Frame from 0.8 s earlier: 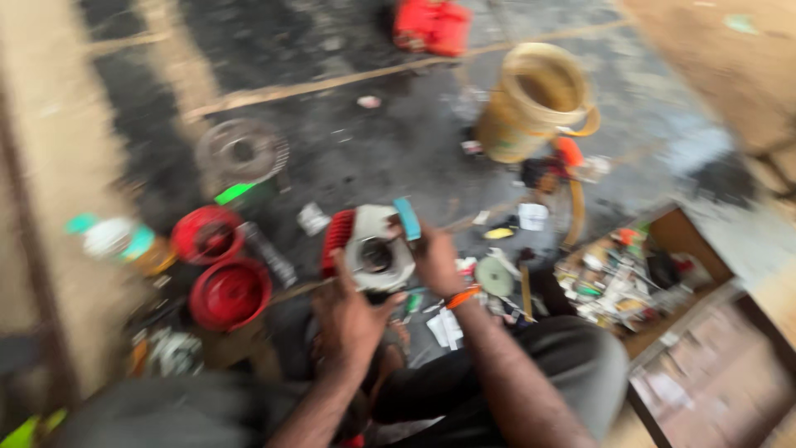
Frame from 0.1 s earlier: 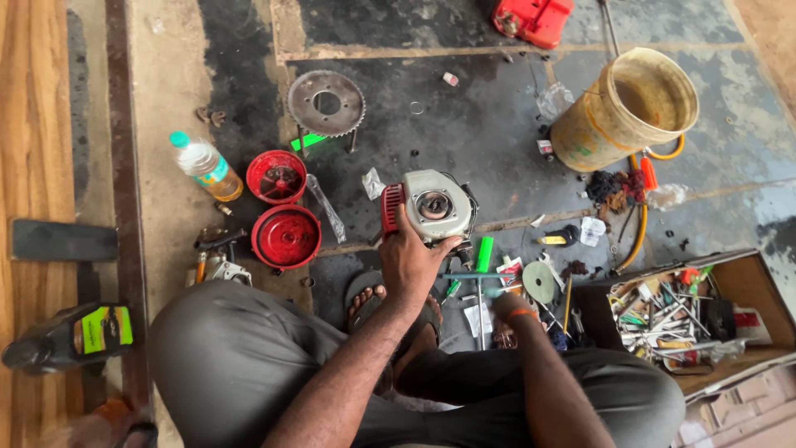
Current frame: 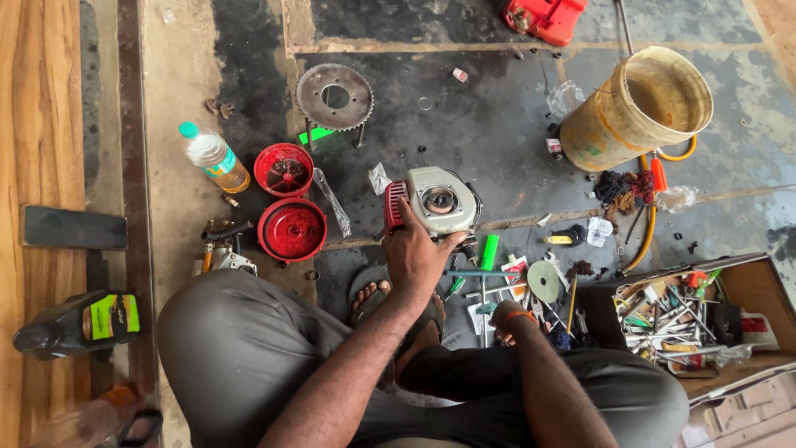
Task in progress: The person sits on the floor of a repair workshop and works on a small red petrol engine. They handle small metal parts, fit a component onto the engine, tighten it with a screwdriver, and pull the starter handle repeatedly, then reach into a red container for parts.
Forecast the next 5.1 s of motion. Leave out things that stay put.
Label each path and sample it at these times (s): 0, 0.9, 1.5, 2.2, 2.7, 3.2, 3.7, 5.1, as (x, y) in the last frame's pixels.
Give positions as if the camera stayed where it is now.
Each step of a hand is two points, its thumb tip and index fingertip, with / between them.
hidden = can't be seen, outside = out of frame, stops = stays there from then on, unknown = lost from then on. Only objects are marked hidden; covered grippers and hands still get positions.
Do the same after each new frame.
teal-handled screwdriver: (486, 309) (458, 319) stops
metal pump assembly with yellow cap and red knob: (228, 258) (228, 258) (228, 258) (228, 258) (227, 271) (233, 262) (194, 188) (487, 193)
left hand: (462, 237)/(399, 200) (243, 311)/(205, 304) (284, 383)/(286, 385) (222, 305)/(230, 305) (220, 275)/(224, 289) (243, 274)/(254, 280) (201, 238)/(207, 237) (494, 255)/(505, 93)

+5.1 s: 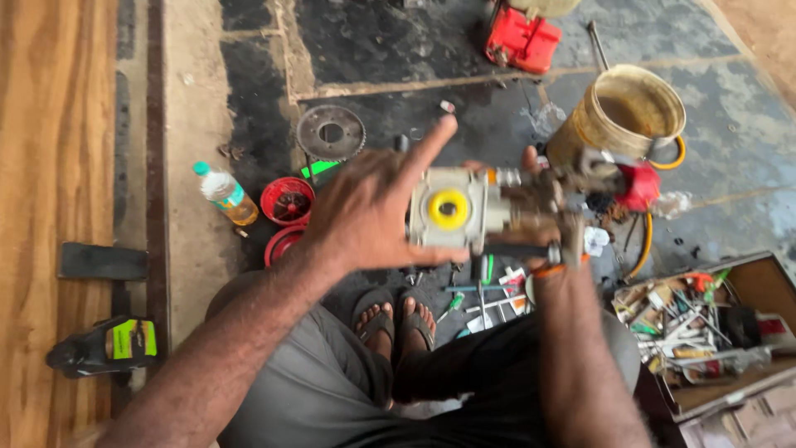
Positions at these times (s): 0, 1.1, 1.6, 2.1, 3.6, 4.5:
metal pump assembly with yellow cap and red knob: (458, 209) (428, 185) (424, 184) stops
left hand: (458, 259)/(441, 118) (437, 209)/(402, 128) (444, 208)/(393, 141) (447, 204)/(395, 140) (286, 173)/(270, 143) (297, 203)/(298, 199)
right hand: (548, 157)/(511, 157) (495, 171)/(472, 174) (499, 162)/(471, 169) (450, 241)/(462, 234) (431, 254)/(458, 252) (490, 293)/(505, 277)

